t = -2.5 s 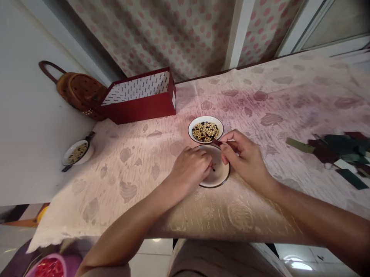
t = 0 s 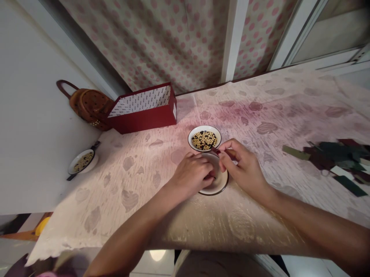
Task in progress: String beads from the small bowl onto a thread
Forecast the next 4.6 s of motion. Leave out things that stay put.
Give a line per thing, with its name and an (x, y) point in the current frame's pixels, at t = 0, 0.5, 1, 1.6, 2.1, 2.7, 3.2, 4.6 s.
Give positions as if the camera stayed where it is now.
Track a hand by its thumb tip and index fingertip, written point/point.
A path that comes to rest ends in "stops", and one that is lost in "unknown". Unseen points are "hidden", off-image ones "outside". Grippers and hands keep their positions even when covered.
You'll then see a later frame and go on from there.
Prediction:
left hand: (212, 177)/(211, 178) (209, 157)/(206, 157) (209, 156)/(206, 155) (202, 145)/(204, 144) (214, 171)/(215, 174) (209, 153)/(206, 153) (211, 154)/(208, 154) (207, 166)/(209, 168)

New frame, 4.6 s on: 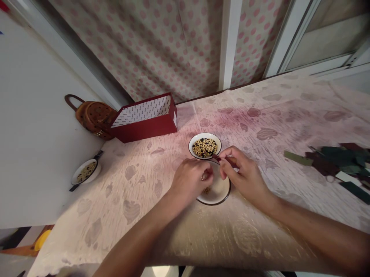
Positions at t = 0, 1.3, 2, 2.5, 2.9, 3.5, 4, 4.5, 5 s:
left hand: (208, 174)/(210, 176) (201, 151)/(200, 140) (207, 178)/(206, 181) (210, 168)/(210, 167) (212, 164)/(209, 164) (202, 151)/(202, 151) (216, 182)/(216, 182) (213, 178)/(215, 179) (212, 163)/(208, 161)

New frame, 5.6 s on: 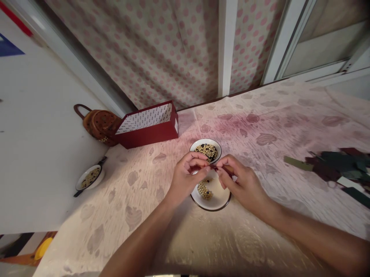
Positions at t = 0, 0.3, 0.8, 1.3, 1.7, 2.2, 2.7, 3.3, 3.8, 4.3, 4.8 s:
left hand: (212, 168)/(206, 160) (202, 157)/(201, 150) (210, 180)/(211, 181) (212, 179)/(213, 179) (212, 169)/(209, 168) (210, 165)/(208, 164) (204, 169)/(206, 171) (209, 179)/(208, 182) (209, 177)/(212, 178) (213, 168)/(206, 158) (211, 166)/(205, 156)

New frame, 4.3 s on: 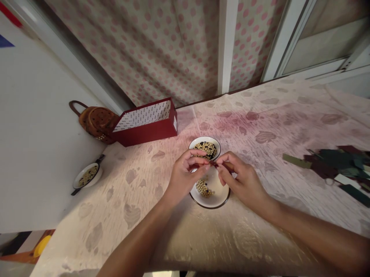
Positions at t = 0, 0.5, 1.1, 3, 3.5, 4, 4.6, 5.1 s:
left hand: (212, 166)/(205, 155) (210, 164)/(205, 154) (211, 164)/(207, 154) (195, 159)/(200, 158) (195, 159)/(200, 159) (197, 164)/(200, 163) (208, 181)/(205, 186) (206, 181)/(204, 186)

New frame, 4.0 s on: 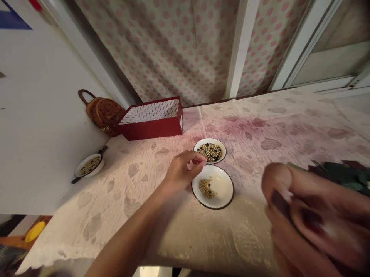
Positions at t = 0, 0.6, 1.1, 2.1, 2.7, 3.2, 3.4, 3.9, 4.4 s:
thin dark red tool: hidden (223, 162) (222, 164) (220, 168) (219, 168) (222, 164) stops
left hand: (203, 164)/(205, 163) (211, 181)/(208, 187) (209, 182)/(207, 186) (216, 169)/(210, 164) (217, 169)/(211, 163) (207, 161)/(211, 158) (212, 178)/(215, 181) (211, 181)/(213, 185) (213, 178)/(216, 179)

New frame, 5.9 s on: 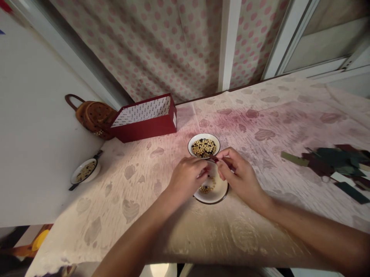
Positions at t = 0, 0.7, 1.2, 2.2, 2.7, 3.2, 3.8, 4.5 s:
left hand: (205, 171)/(208, 172) (204, 173)/(208, 171) (209, 166)/(203, 159) (200, 157)/(202, 153) (209, 174)/(212, 176) (209, 176)/(213, 178) (207, 168)/(206, 166) (209, 164)/(205, 157)

